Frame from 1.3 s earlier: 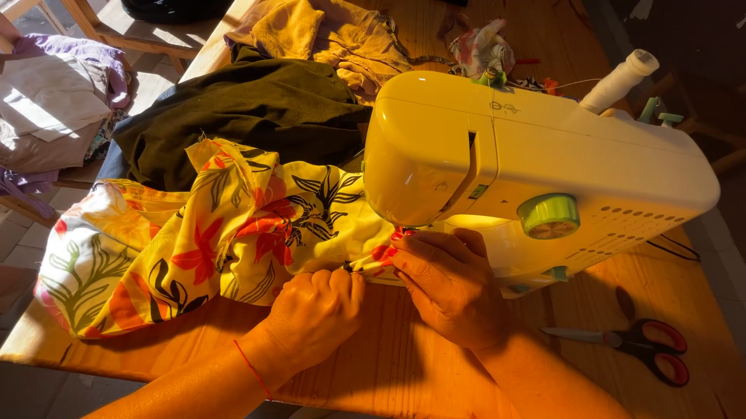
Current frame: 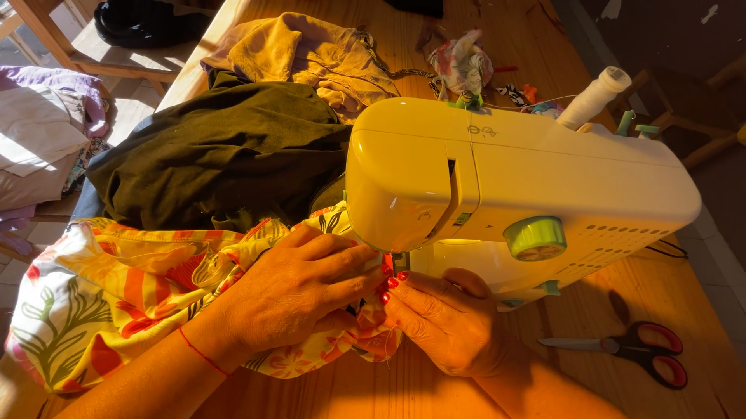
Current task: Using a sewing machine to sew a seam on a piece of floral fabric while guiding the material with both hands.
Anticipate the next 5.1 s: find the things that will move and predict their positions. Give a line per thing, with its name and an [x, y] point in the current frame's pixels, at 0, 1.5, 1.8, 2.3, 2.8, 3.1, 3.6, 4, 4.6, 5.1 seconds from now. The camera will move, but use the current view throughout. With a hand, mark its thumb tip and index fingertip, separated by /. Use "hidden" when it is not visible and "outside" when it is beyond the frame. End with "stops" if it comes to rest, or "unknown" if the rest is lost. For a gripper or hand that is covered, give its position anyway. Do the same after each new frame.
left hand: [368, 325]/[385, 277] [351, 324]/[388, 263] [350, 313]/[374, 264] [345, 318]/[373, 261] [346, 317]/[379, 251] [344, 318]/[376, 245] [346, 312]/[372, 244] [341, 316]/[371, 241] [348, 312]/[372, 224] [261, 303]/[261, 305]
right hand: [409, 322]/[390, 303] [410, 305]/[390, 290] [413, 304]/[390, 292] [408, 293]/[389, 284] [406, 292]/[389, 283] [406, 290]/[389, 280] [402, 287]/[389, 271] [403, 281]/[389, 266] [402, 281]/[389, 261] [411, 310]/[386, 294]

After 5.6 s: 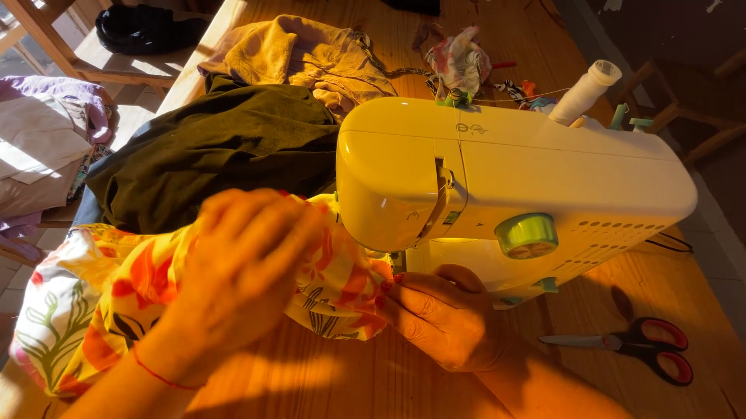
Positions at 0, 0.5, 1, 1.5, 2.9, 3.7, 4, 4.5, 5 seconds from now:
floral print fabric: [169, 279] [190, 283] [189, 283] [188, 283] [185, 278] [186, 278] [186, 278] [181, 275] [179, 275]
left hand: [296, 238]/[321, 217] [366, 309]/[363, 272] [355, 319]/[374, 260] [352, 321]/[374, 258] [362, 205]/[353, 206] [360, 201]/[348, 203] [363, 199]/[350, 203] [362, 193]/[351, 197] [359, 190]/[350, 195]

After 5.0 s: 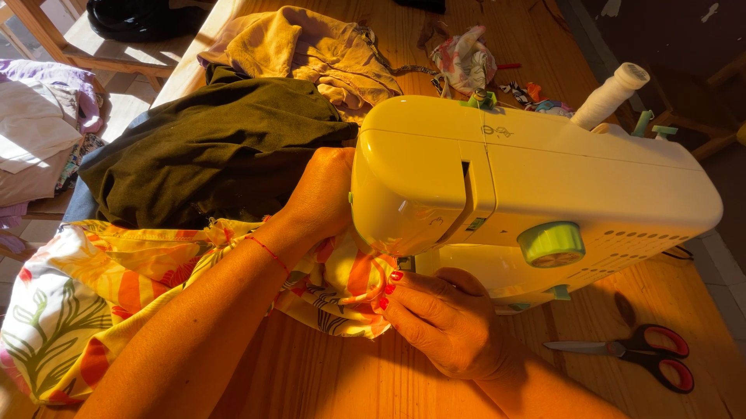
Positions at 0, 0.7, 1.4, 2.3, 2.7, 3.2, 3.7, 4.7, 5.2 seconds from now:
left hand: [366, 191]/[357, 195] [365, 317]/[391, 277] [364, 311]/[395, 267] [362, 314]/[393, 263] [365, 317]/[397, 262] [368, 316]/[398, 261] [379, 310]/[401, 263] [376, 312]/[400, 263] [385, 303]/[399, 264]
right hand: [413, 331]/[387, 306] [406, 328]/[393, 317] [407, 326]/[391, 313] [413, 321]/[390, 306] [416, 319]/[393, 305] [416, 316]/[394, 303] [457, 225]/[448, 203] [733, 237]/[743, 180] [680, 207]/[685, 170]

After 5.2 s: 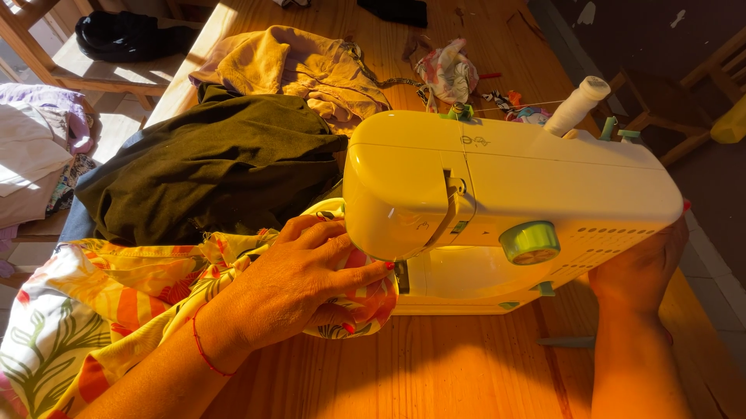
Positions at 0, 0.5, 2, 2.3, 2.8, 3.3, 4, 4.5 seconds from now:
left hand: [379, 310]/[391, 271] [370, 320]/[394, 275] [369, 339]/[401, 277] [365, 339]/[400, 276] [367, 337]/[400, 276] [361, 331]/[391, 275] [356, 331]/[390, 274] [360, 323]/[386, 272]
right hand: [648, 207]/[652, 172] [587, 231]/[592, 207] [455, 276]/[438, 255] [461, 258]/[451, 265] [428, 239]/[430, 204] [526, 335]/[523, 318] [397, 330]/[384, 317] [398, 331]/[385, 317]

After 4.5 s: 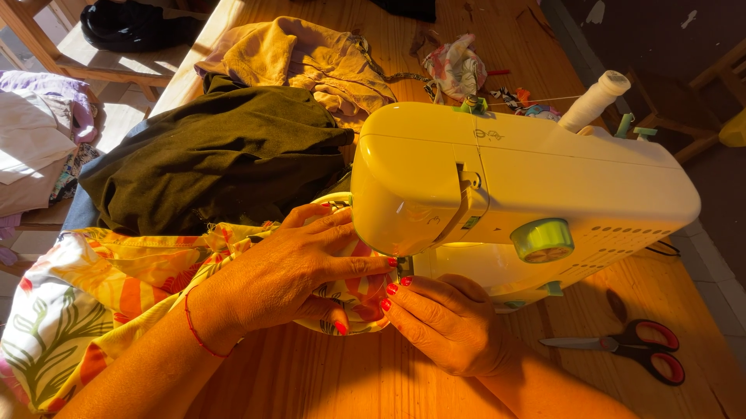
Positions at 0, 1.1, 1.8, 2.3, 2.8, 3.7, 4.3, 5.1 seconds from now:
left hand: [367, 316]/[395, 265] [356, 335]/[397, 267] [356, 337]/[396, 266] [360, 346]/[397, 272] [359, 343]/[394, 271] [360, 328]/[396, 265] [363, 326]/[398, 263] [362, 357]/[396, 277]

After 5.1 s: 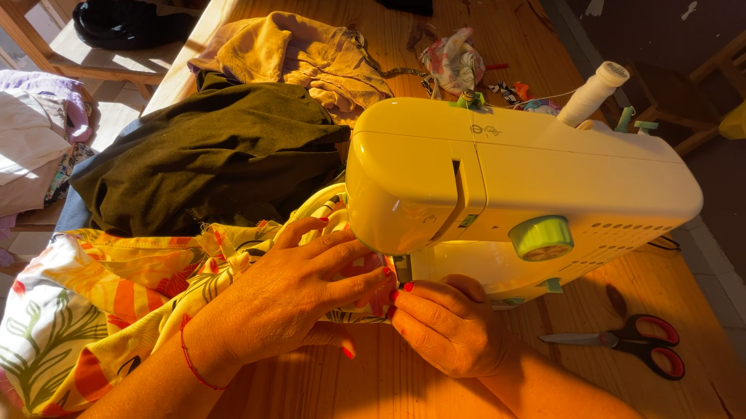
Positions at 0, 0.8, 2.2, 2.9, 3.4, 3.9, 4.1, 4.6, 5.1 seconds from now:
floral print fabric: [175, 291] [175, 293] [175, 291] [164, 301] [175, 292] [172, 292] [176, 292] [169, 293] [162, 296]
left hand: [359, 357]/[392, 276] [364, 353]/[399, 272] [358, 336]/[396, 262] [334, 243]/[363, 252] [343, 222]/[340, 225] [342, 215]/[358, 214] [343, 219]/[359, 216] [334, 211]/[346, 215] [361, 242]/[340, 255]
right hand: [411, 327]/[396, 318] [409, 326]/[400, 321] [411, 314]/[398, 309] [445, 237]/[454, 268] [449, 248]/[426, 266] [707, 149]/[639, 146] [673, 192]/[667, 174] [679, 192]/[655, 171] [718, 241]/[740, 194]

